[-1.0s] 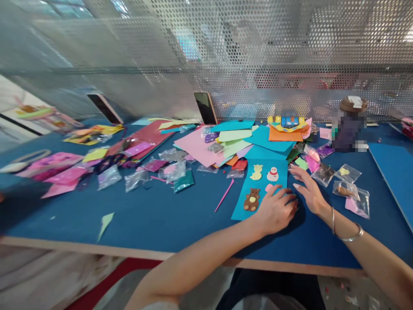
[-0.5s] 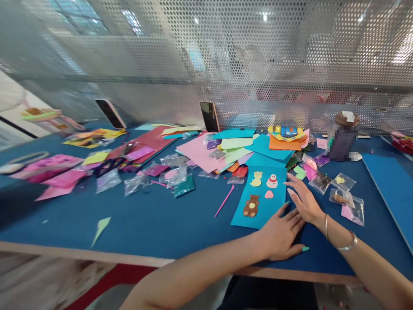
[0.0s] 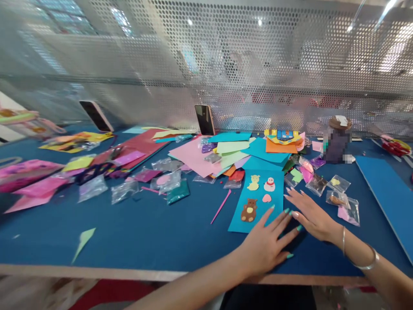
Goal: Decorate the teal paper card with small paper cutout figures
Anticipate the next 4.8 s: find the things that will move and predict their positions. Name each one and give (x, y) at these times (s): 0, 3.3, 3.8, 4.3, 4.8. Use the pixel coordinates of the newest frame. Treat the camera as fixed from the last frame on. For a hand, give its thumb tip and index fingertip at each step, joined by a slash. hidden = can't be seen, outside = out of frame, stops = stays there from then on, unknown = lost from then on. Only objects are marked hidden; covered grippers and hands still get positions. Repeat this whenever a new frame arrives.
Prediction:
right hand: (292, 215)/(284, 197) (276, 224)/(269, 204) (278, 229)/(271, 215) (286, 230)/(278, 210) (285, 227)/(280, 192)

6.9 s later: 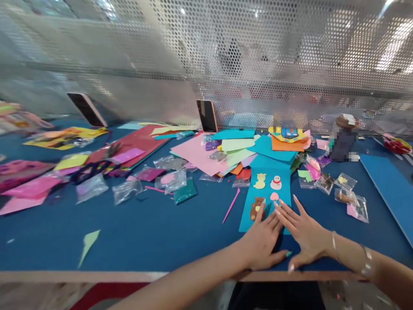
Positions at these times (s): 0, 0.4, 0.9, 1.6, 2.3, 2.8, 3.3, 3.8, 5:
left hand: (290, 256)/(290, 216) (286, 251)/(287, 212) (281, 247)/(288, 227) (282, 247)/(288, 228) (283, 249)/(288, 229) stops
right hand: (290, 262)/(278, 208) (331, 213)/(317, 186) (322, 242)/(310, 234) (318, 244)/(305, 221) (316, 252)/(306, 218) (317, 257)/(305, 220) (318, 256)/(307, 227) (316, 260)/(310, 234) (318, 246)/(313, 235)

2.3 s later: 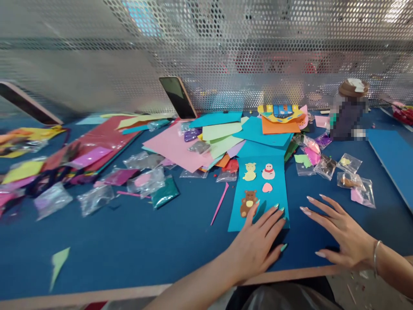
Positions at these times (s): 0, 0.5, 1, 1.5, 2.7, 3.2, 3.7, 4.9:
small pink clay piece: hidden hidden hidden hidden (309, 213) (308, 212) (315, 199) (315, 198)
right hand: (319, 246)/(306, 212) (319, 252)/(305, 214) (320, 251)/(308, 219) (318, 254)/(311, 226) (321, 239)/(314, 228) (315, 234)/(301, 218) (324, 215)/(317, 195) (318, 218)/(310, 197)

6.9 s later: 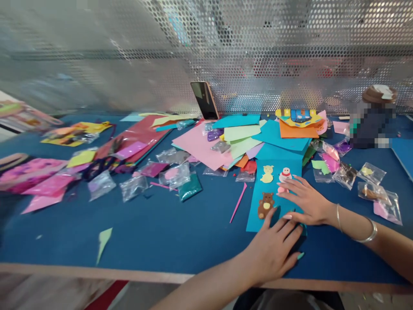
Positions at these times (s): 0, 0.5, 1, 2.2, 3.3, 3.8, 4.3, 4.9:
small pink clay piece: (281, 189) (283, 190) (285, 183) (291, 180) (294, 186) (299, 196) (299, 196) (296, 192)
left hand: (302, 256)/(304, 230) (301, 256)/(303, 230) (300, 255)/(303, 229) (288, 206)/(290, 190) (293, 192)/(290, 189) (299, 192)/(293, 192) (303, 197)/(296, 196) (298, 191)/(293, 190)
right hand: (286, 216)/(278, 194) (288, 217)/(280, 195) (290, 208)/(282, 189) (295, 190)/(290, 175) (295, 201)/(292, 185) (297, 205)/(294, 194) (297, 206)/(295, 199) (298, 200)/(295, 195)

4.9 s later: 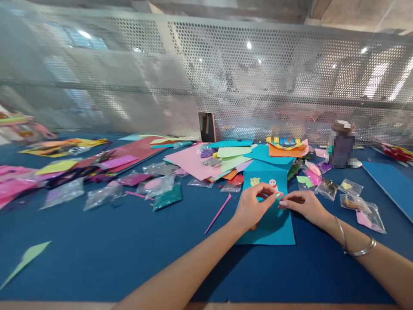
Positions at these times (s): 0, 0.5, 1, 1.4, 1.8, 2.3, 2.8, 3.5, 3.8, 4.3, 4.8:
left hand: (281, 194)/(277, 196) (277, 197)/(280, 197) (285, 212)/(285, 202) (285, 209)/(285, 206) (281, 205)/(283, 200) (280, 203)/(283, 197) (282, 202)/(282, 196) (283, 201)/(281, 196) (283, 202)/(281, 192) (282, 201)/(283, 198) (282, 200)/(284, 196)
right hand: (282, 204)/(280, 204) (286, 192)/(288, 204) (281, 199)/(281, 208) (280, 201)/(282, 213) (290, 196)/(285, 194) (285, 198)/(279, 199) (284, 198)/(280, 203) (285, 194)/(279, 203) stops

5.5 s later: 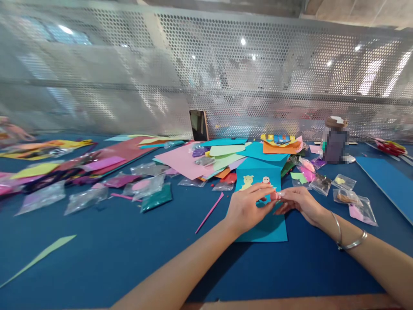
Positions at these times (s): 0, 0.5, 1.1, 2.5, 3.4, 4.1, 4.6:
small pink clay piece: (274, 196) (275, 197) (275, 198) hidden (296, 198) stops
left hand: (275, 199)/(277, 195) (276, 202)/(275, 194) (274, 204)/(277, 195) (273, 213)/(278, 202) (276, 222)/(278, 216) (275, 223)/(278, 216) (276, 218)/(279, 217)
right hand: (278, 194)/(273, 200) (277, 196)/(272, 201) (276, 194)/(273, 203) (295, 200)/(291, 199) (307, 210)/(301, 206) (314, 207)/(312, 208) (311, 207)/(309, 209)

